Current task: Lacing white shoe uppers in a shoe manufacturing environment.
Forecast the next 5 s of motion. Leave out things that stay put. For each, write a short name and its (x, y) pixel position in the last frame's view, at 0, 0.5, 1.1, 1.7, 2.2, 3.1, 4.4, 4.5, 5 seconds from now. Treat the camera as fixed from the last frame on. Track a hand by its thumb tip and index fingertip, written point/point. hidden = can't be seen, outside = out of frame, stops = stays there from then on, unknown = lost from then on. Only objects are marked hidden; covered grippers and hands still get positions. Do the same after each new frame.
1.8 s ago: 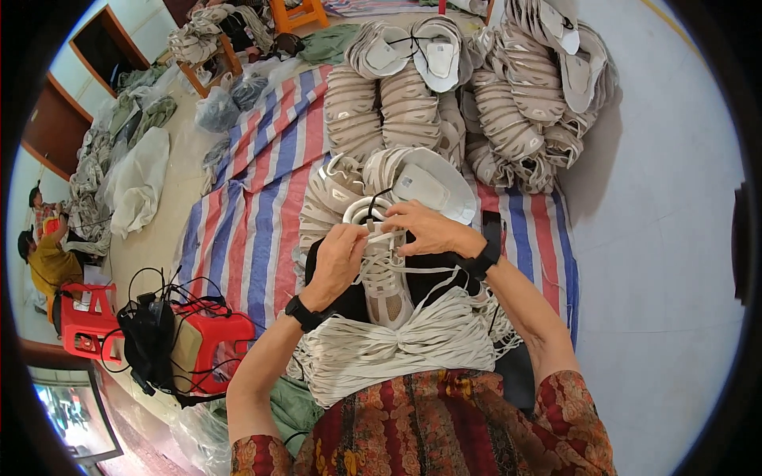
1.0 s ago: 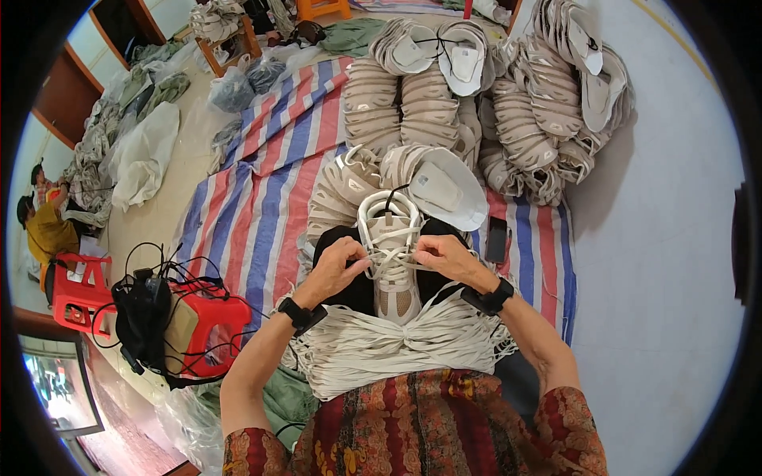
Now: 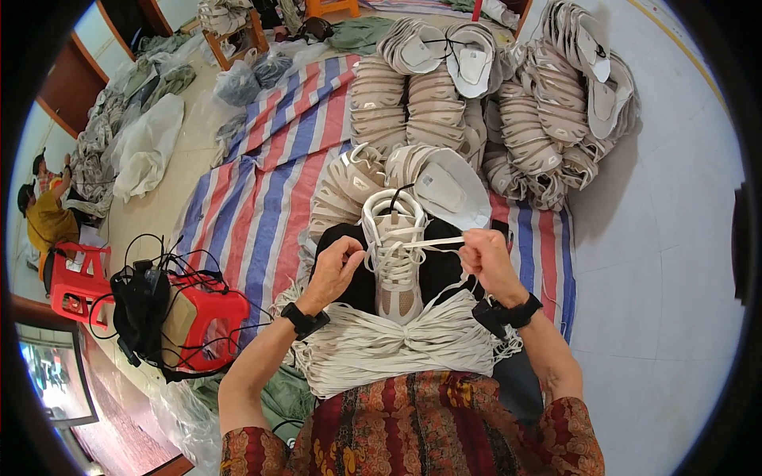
flat white shoelace: (398, 248) (405, 251) (396, 249) (382, 249) (397, 242) (393, 248) (398, 247) (401, 249) (408, 248)
left hand: (362, 255)/(359, 252) (391, 254)/(385, 246) (357, 259)/(357, 241) (371, 290)/(377, 283) (383, 284)/(388, 265) (371, 256)/(370, 238) (383, 242)/(384, 237) (392, 246)/(395, 242) (413, 247)/(416, 238)
right hand: (460, 240)/(463, 261) (458, 257)/(464, 272) (448, 270)/(446, 260) (407, 263)/(406, 256) (413, 262)/(420, 257) (418, 264)/(419, 259) (423, 249)/(418, 227) (424, 249)/(417, 227) (420, 250)/(426, 229)

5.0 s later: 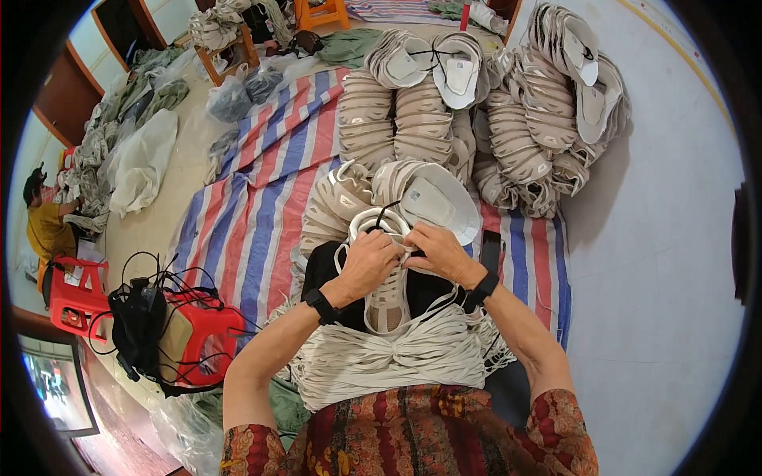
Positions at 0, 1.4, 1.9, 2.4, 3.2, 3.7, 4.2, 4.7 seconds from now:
flat white shoelace: (393, 264) (380, 258) (381, 259) (378, 260) (380, 262) (379, 264) (376, 272) (383, 261)
left hand: (399, 263)/(401, 254) (331, 259)/(330, 253) (272, 297)/(274, 297) (233, 299)/(233, 297) (338, 253)/(340, 250) (355, 257)/(357, 260) (355, 252)/(352, 250) (353, 265)/(346, 263)
right hand: (406, 266)/(411, 245) (507, 230)/(509, 230) (531, 255)/(530, 250) (532, 281)/(530, 272) (410, 256)/(408, 258) (400, 250)/(403, 238) (373, 259)/(366, 250) (467, 199)/(473, 193)

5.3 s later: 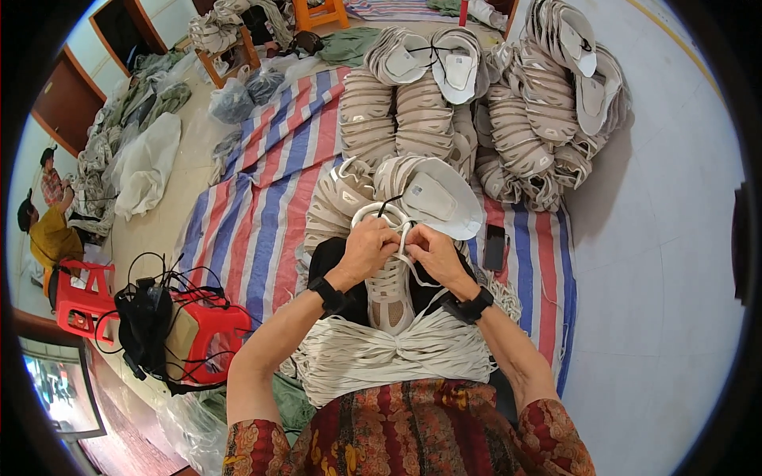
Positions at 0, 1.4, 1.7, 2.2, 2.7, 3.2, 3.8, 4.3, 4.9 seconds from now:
beige and white shoe upper: (388, 274) (388, 271) (388, 268) (388, 268) (387, 269) (385, 268) (389, 272) (429, 240) (449, 229)
flat white shoelace: (398, 257) (386, 259) (385, 259) (384, 257) (384, 262) (390, 265) (393, 244) (453, 213) hidden
stack of unlaced beige shoe uppers: hidden hidden hidden hidden hidden hidden (381, 298) (379, 268) (379, 270)
stack of laced beige shoe uppers: (430, 194) (430, 194) (430, 194) (430, 194) (430, 194) (430, 194) (430, 195) (407, 177) (414, 184)
left hand: (396, 247)/(396, 243) (361, 268)/(362, 257) (362, 268)/(361, 258) (362, 271)/(362, 261) (372, 293)/(369, 280) (330, 211)/(318, 196) (400, 192)/(378, 179) (370, 202)/(362, 163) (380, 228)/(367, 208)
right hand: (409, 247)/(408, 243) (409, 260)/(409, 254) (412, 267)/(415, 257) (404, 267)/(402, 257) (403, 280)/(408, 266) (368, 229)/(380, 228) (387, 238)/(398, 241) (449, 203)/(446, 195) (442, 242)/(441, 214)

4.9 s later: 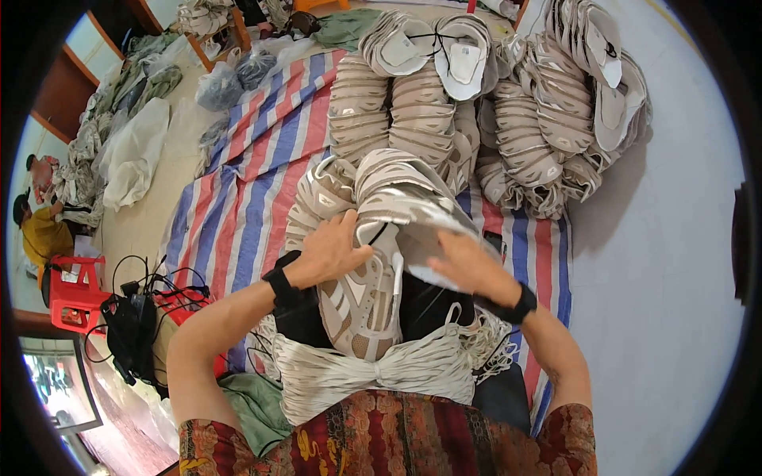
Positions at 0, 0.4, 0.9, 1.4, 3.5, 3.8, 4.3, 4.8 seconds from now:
beige and white shoe upper: (443, 248) (437, 216) (458, 192) (458, 192) hidden hidden hidden hidden
stack of unlaced beige shoe uppers: (361, 297) (364, 296) (374, 294) (392, 283) (443, 306) (408, 292) (422, 283) (431, 297)
left hand: (365, 247)/(353, 221) (351, 248)/(350, 229) (346, 237)/(345, 238) (380, 237)/(393, 226) (407, 391)/(384, 330) (375, 342)/(354, 293) (383, 337)/(373, 297) (394, 350)/(382, 315)
right hand: (433, 266)/(435, 231) (425, 243)/(429, 217) (426, 240)/(434, 241) (429, 228)/(426, 233) (513, 265)/(496, 227) (471, 232)/(456, 212) (478, 237)/(457, 217) (474, 258)/(463, 243)

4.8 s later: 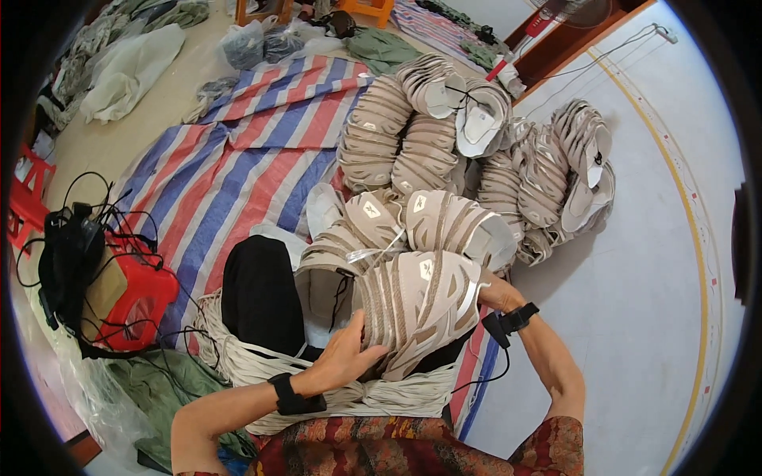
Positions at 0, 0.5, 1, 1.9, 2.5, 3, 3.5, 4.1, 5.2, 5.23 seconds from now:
stack of unlaced beige shoe uppers: (417, 307) (413, 311) (420, 307) (410, 308) (397, 306) (406, 305) (401, 306) (402, 305) (395, 303) (395, 303)
left hand: (382, 348)/(371, 315) (377, 358)/(366, 326) (379, 355)/(371, 333) (355, 341)/(386, 314) (341, 347)/(374, 317) (350, 346)/(383, 317) (345, 343)/(337, 319) (347, 323)/(383, 304) (339, 329)/(372, 306) (339, 329)/(372, 306)
right hand: (455, 282)/(445, 269) (453, 293)/(445, 278) (456, 285)/(447, 269) (445, 283)/(434, 266) (437, 288)/(433, 269) (450, 283)/(442, 268) (454, 270)/(445, 265) (449, 277)/(439, 264) (432, 283)/(426, 267) (431, 284)/(425, 268)

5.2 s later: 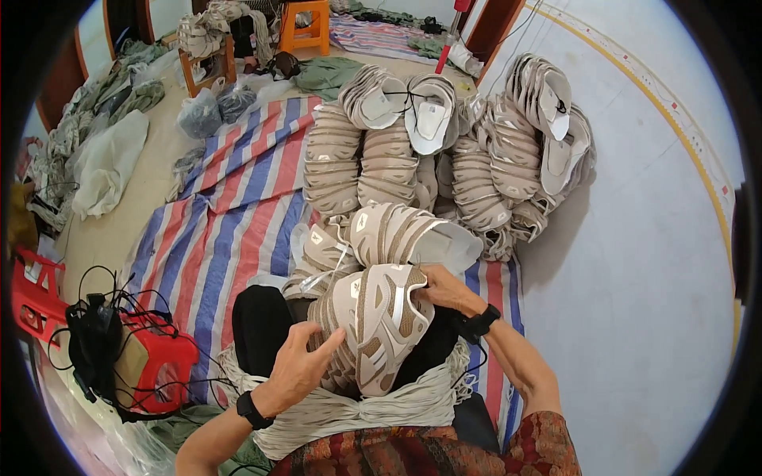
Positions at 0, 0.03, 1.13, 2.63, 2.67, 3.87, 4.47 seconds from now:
stack of unlaced beige shoe uppers: (371, 324) (371, 324) (338, 325) stops
left hand: (324, 359)/(343, 333) (324, 359)/(343, 333) (307, 279)/(315, 260) (300, 263)/(296, 269) (298, 263)/(296, 269) (373, 399)/(381, 380) (340, 417)/(345, 397)
right hand: (412, 295)/(403, 280) (411, 295)/(402, 281) (345, 273)/(356, 269) (364, 271)/(366, 274) (367, 282)/(369, 280) (416, 390)/(418, 386) (393, 407)/(389, 399)

